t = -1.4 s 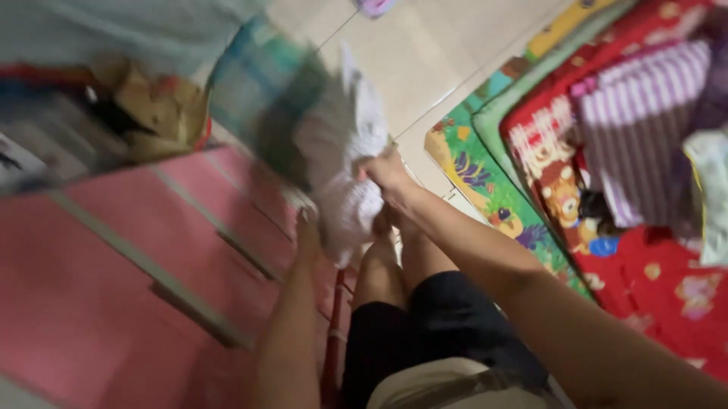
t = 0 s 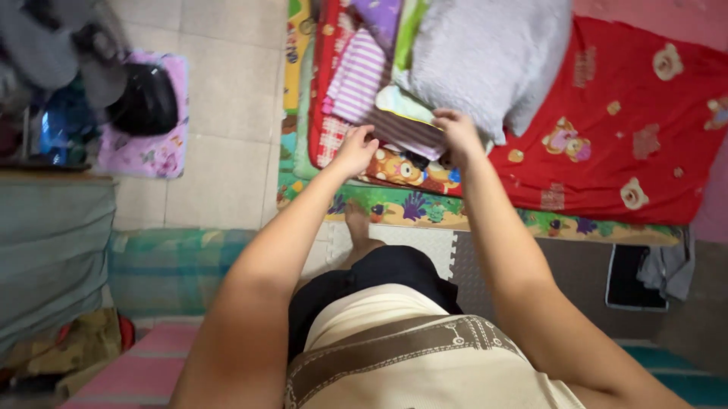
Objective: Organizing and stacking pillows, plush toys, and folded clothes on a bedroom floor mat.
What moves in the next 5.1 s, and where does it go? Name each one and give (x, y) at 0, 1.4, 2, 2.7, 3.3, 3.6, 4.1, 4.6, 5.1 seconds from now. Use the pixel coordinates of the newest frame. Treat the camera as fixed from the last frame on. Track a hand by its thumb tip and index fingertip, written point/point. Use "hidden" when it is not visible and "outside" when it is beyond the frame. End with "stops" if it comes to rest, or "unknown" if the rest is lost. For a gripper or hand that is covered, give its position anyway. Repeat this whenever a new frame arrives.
green and blue plaid pillow: (182, 273) (182, 273) (199, 273) (213, 264) (387, 131) (502, 61) (483, 31) stops
left hand: (377, 141)/(372, 126) (226, 289)/(212, 285) (248, 274)/(244, 271) (217, 319)/(231, 305) (357, 260)/(309, 215) (403, 156)/(403, 95) (397, 169)/(395, 121) (391, 181)/(391, 167) (495, 214)/(494, 204)
right hand: (434, 119)/(432, 112) (250, 261)/(254, 251) (253, 252)/(265, 235) (203, 298)/(203, 294) (412, 196)/(421, 158) (598, 117)/(614, 85) (453, 154)/(452, 145) (450, 189)/(450, 182) (538, 235)/(537, 229)

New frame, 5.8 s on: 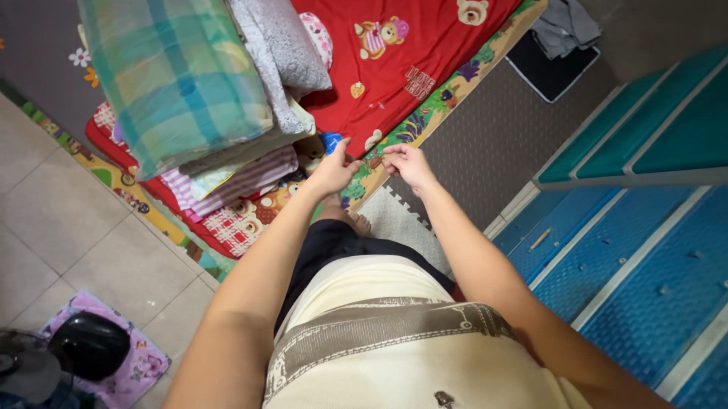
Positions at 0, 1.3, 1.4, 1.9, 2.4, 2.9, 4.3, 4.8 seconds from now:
green and blue plaid pillow: (176, 74) (176, 74) (176, 74) (176, 74) (176, 74) (190, 70) outside outside
left hand: (361, 163)/(348, 136) (282, 128)/(269, 123) (281, 128)/(267, 128) (299, 111)/(280, 114) (267, 64)/(259, 71) (264, 67)/(266, 71) outside (286, 30)/(281, 42)
right hand: (388, 157)/(384, 151) (328, 93)/(327, 103) (330, 94)/(331, 103) (318, 64)/(319, 69) (260, 38)/(271, 44) (254, 49)/(260, 43) outside (244, 18)/(248, 11)

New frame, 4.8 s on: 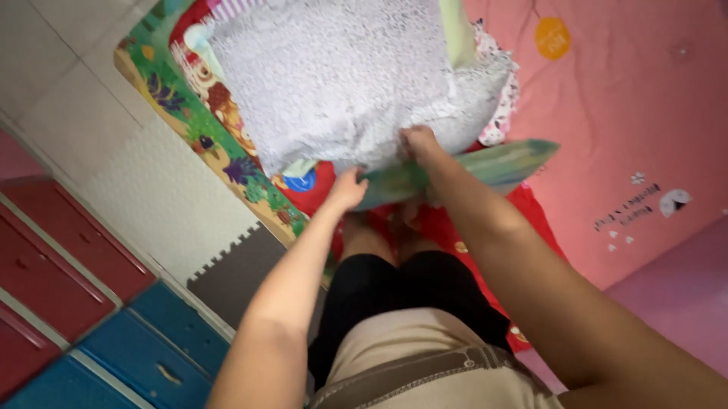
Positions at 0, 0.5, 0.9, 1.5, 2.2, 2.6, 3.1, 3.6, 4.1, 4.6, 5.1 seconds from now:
grey fuzzy pillow: (336, 77) (345, 52) (373, 59) (588, 87) outside outside stops
green and blue plaid pillow: (455, 176) (468, 173) (468, 173) (468, 173) (468, 173) (468, 173) (468, 173) (450, 176) (453, 192) (598, 195) outside
left hand: (368, 181)/(362, 169) (348, 162)/(351, 159) (317, 113)/(349, 117) (522, 79)/(509, 82) outside (686, 4)/outside (557, 71)/(560, 39) (459, 154)/(462, 130) (417, 210)/(410, 212) (474, 191)/(478, 193) outside
right hand: (399, 129)/(404, 135) (392, 87)/(388, 90) (401, 69)/(388, 51) (611, 141)/(598, 123) outside outside (541, 104)/(541, 94) (476, 155)/(486, 166) (491, 194)/(494, 191) (660, 239)/(687, 224) outside

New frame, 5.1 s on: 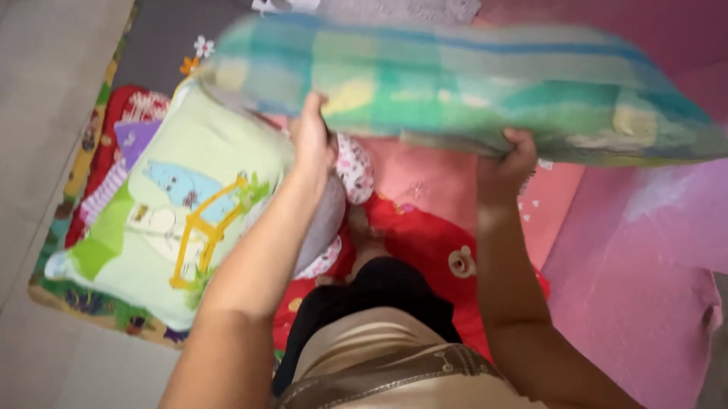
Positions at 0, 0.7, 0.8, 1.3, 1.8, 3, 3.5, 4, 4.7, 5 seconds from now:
green and blue plaid pillow: (455, 91) (415, 81) stops
light green cartoon pillow: (176, 210) (176, 210) (176, 210) (176, 210) (176, 210) (193, 206) (383, 171) (520, 186) (584, 171) (578, 160)
left hand: (320, 94)/(325, 93) (350, 92)/(324, 79) (344, 105)/(319, 91) (282, 215)/(271, 205) (225, 255)/(226, 257) (153, 228)/(169, 205) (415, 206)/(428, 203) (661, 182)/(640, 179) outside/(717, 103) (646, 117)/(648, 94)
right hand: (510, 133)/(511, 120) (402, 73)/(398, 65) (383, 79)/(379, 74) (293, 162)/(290, 163) (242, 225)/(243, 221) (327, 238)/(322, 233) (492, 277)/(490, 271) (565, 317)/(555, 306) (653, 277)/(650, 283) (625, 245)/(618, 247)

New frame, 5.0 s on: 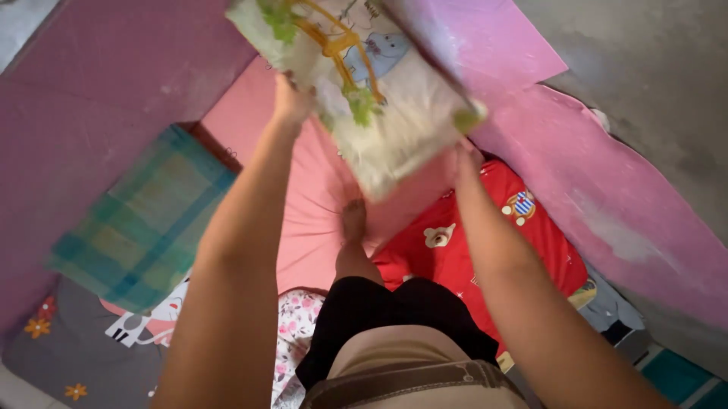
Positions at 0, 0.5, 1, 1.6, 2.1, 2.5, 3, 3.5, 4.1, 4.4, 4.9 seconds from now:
light green cartoon pillow: (364, 74) (355, 110) stops
left hand: (316, 88)/(292, 70) (359, 156)/(346, 139) (387, 245)/(377, 227) (352, 380)/(337, 369) outside outside outside outside outside outside outside
right hand: (457, 139)/(460, 136) (428, 132)/(441, 125) (436, 215)/(438, 196) (370, 354)/(362, 348) outside outside outside outside outside outside outside

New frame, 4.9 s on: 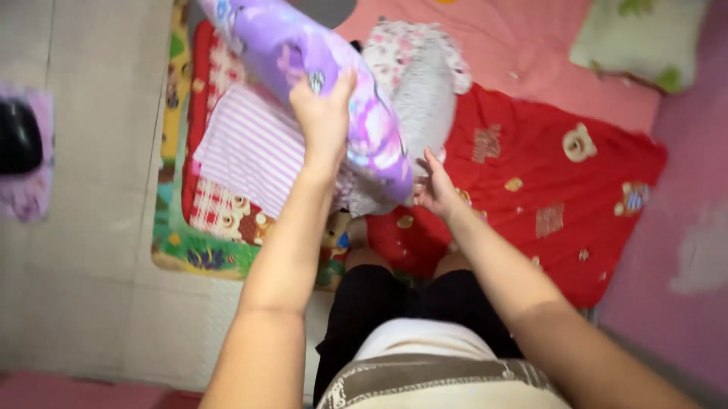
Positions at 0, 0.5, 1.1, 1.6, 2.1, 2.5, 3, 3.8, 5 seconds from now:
purple butterfly pillow: (318, 91) (519, 179) (631, 223) (592, 208) stops
left hand: (348, 70)/(331, 54) (655, 267)/(645, 258) outside (625, 311)/(613, 281) (569, 293)/(556, 269) (579, 298)/(569, 271) (659, 305)/(644, 278) (688, 219)/(675, 194) (655, 197)/(643, 171)
right hand: (428, 148)/(423, 157) (629, 300)/(595, 266) outside (629, 259)/(622, 252) (589, 261)/(580, 252) (633, 287)/(625, 277) (714, 300)/(705, 288) outside (715, 210)/(703, 200)

